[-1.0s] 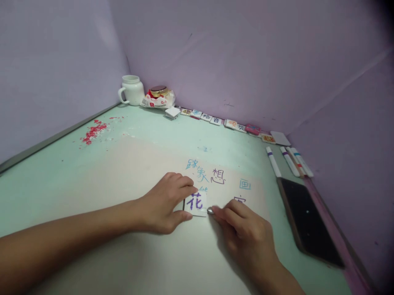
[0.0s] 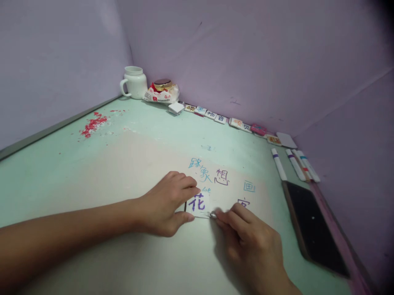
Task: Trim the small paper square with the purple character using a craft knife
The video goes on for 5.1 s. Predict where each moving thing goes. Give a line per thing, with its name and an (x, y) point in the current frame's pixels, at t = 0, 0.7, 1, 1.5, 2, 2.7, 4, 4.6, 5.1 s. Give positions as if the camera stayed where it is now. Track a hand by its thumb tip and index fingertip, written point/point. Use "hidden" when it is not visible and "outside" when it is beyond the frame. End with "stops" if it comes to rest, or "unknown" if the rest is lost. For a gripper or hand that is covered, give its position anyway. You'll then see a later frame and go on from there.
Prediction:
small paper square with purple character: (198, 203) (198, 203) (198, 203) (198, 203) (198, 202) (198, 203) (196, 213) stops
silver craft knife: (214, 216) (214, 215) (214, 212) (216, 211) (217, 209) (219, 209) (223, 221) (243, 223) (214, 223)
right hand: (225, 218)/(219, 224) (224, 218)/(218, 222) (226, 213)/(218, 217) (226, 211)/(221, 217) (227, 207)/(219, 211) (224, 207)/(217, 209) (230, 225)/(221, 219) (228, 225)/(215, 218) (232, 229)/(216, 226)

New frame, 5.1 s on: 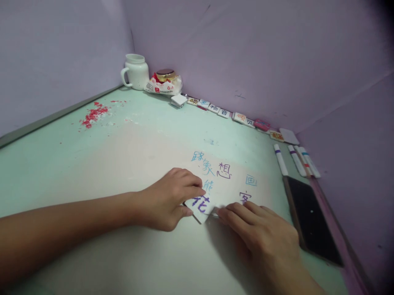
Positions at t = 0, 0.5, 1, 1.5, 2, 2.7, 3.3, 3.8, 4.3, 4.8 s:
silver craft knife: (217, 214) (226, 215) (227, 211) (225, 209) (225, 210) (225, 209) (225, 210) (220, 218) (218, 220) (220, 224)
left hand: (191, 209)/(206, 199) (193, 209)/(204, 194) (193, 211)/(202, 194) (193, 212)/(202, 194) (193, 212)/(202, 194) (193, 210)/(200, 194) (198, 228)/(200, 189) (195, 223)/(201, 191) (196, 222)/(202, 191) (193, 223)/(205, 192)
right hand: (235, 220)/(218, 217) (235, 217)/(225, 212) (231, 214)/(224, 209) (230, 214)/(223, 210) (229, 214)/(223, 210) (229, 214)/(223, 209) (229, 213)/(222, 209) (225, 221)/(216, 216) (221, 225)/(216, 218) (220, 227)/(216, 222)

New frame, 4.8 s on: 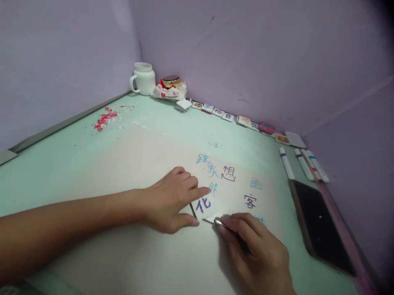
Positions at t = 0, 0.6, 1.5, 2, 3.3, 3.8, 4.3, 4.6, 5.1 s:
silver craft knife: (224, 225) (222, 224) (218, 217) (220, 221) (223, 232) (223, 231) (218, 224) stops
left hand: (197, 223)/(209, 194) (197, 223)/(210, 194) (198, 223)/(210, 195) (198, 223)/(210, 194) (194, 216)/(202, 197) (194, 217)/(204, 200) (194, 215)/(201, 201) stops
right hand: (224, 228)/(220, 223) (226, 227)/(219, 221) (224, 219)/(217, 217) (226, 222)/(219, 223) (222, 230)/(216, 225) (224, 232)/(218, 227) (225, 228)/(218, 225) (228, 227)/(218, 224) (227, 226)/(218, 223)

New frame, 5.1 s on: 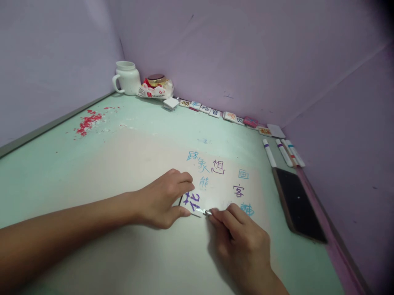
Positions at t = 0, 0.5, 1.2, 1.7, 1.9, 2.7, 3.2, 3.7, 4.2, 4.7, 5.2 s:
silver craft knife: (210, 213) (210, 212) (217, 214) (245, 212) (244, 219) (211, 217) (207, 221) stops
right hand: (219, 216)/(211, 215) (218, 212)/(212, 215) (218, 212)/(213, 213) (240, 213)/(234, 215) (245, 214)/(236, 213) (236, 233)/(214, 223) (230, 232)/(211, 225) (225, 229)/(208, 224) (228, 232)/(210, 225) (226, 233)/(209, 225) (224, 234)/(209, 227)

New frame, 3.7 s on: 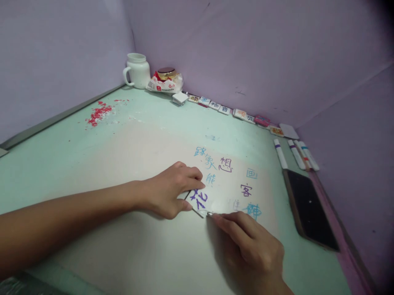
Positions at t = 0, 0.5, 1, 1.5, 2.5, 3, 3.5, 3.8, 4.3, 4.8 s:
left hand: (189, 206)/(204, 193) (187, 206)/(204, 192) (189, 205)/(203, 194) (191, 207)/(203, 191) (197, 218)/(205, 186) (197, 214)/(204, 189) (198, 214)/(203, 190) (198, 212)/(203, 192) stops
right hand: (231, 226)/(214, 220) (234, 230)/(215, 222) (232, 230)/(214, 222) (230, 231)/(215, 223) (227, 224)/(212, 215) (228, 225)/(215, 216) (228, 222)/(214, 214) stops

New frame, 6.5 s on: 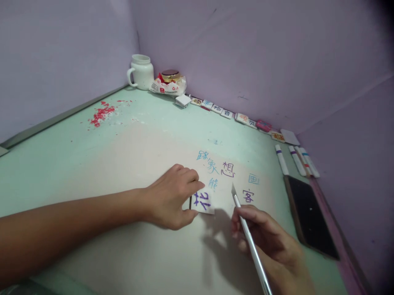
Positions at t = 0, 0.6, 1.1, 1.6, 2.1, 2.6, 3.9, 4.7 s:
silver craft knife: (252, 243) (262, 226) (261, 230) (255, 227) (257, 228) (263, 229) (260, 228) (261, 222)
left hand: (194, 210)/(204, 193) (193, 210)/(203, 193) (193, 210)/(202, 194) (192, 210)/(201, 195) (193, 210)/(201, 194) (194, 211)/(202, 194) (186, 206)/(208, 195) (187, 208)/(204, 198)
right hand: (241, 231)/(237, 214) (227, 212)/(224, 212) (224, 216)/(220, 211) (221, 215)/(215, 213) (225, 216)/(217, 218) (229, 216)/(223, 224) (228, 218)/(221, 220) (233, 214)/(226, 223)

